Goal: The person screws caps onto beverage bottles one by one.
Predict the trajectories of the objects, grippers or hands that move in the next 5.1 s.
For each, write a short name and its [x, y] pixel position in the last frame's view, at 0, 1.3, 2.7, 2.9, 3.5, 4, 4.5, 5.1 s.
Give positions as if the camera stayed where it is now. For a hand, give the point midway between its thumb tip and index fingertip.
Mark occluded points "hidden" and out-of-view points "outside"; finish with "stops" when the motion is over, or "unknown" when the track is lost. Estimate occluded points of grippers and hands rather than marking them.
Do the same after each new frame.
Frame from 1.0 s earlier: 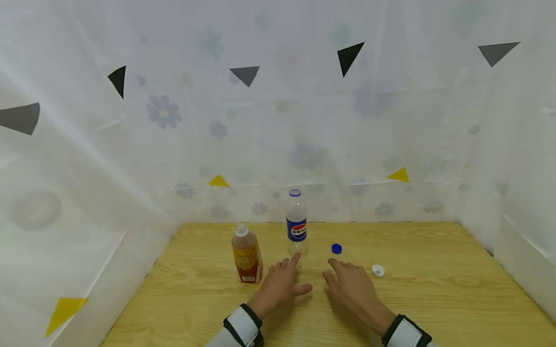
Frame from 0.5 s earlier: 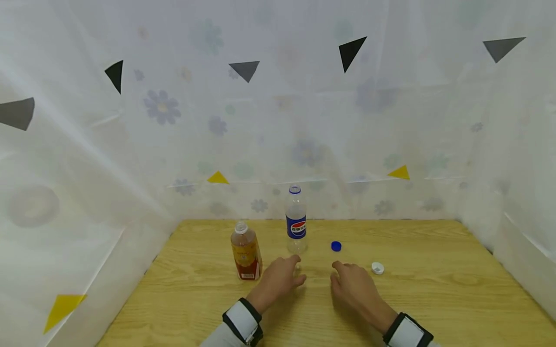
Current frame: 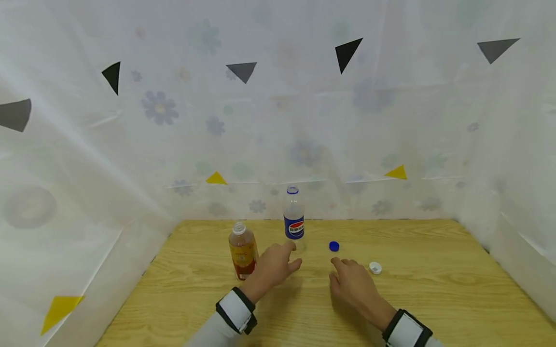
amber iced tea bottle: [243, 251] [245, 250] [291, 252] [295, 253] [298, 251] stops
left hand: [301, 256] [246, 235] [301, 247] stops
right hand: [335, 270] [332, 266] [333, 267] [335, 267] [336, 269] [336, 268] [332, 262] [357, 213]

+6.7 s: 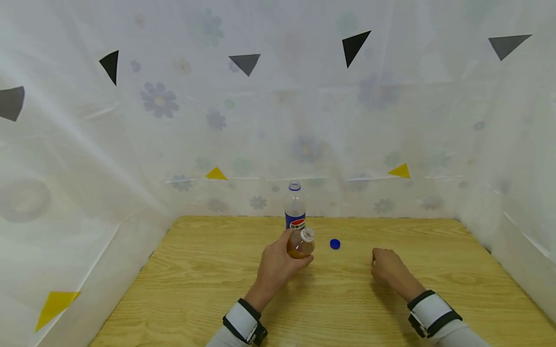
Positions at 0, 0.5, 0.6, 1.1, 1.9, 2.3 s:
white bottle cap: hidden [372, 259] [371, 257] [369, 256] [348, 248] [329, 230]
right hand: [378, 266] [368, 265] [366, 263] [367, 259] [347, 250] [328, 233]

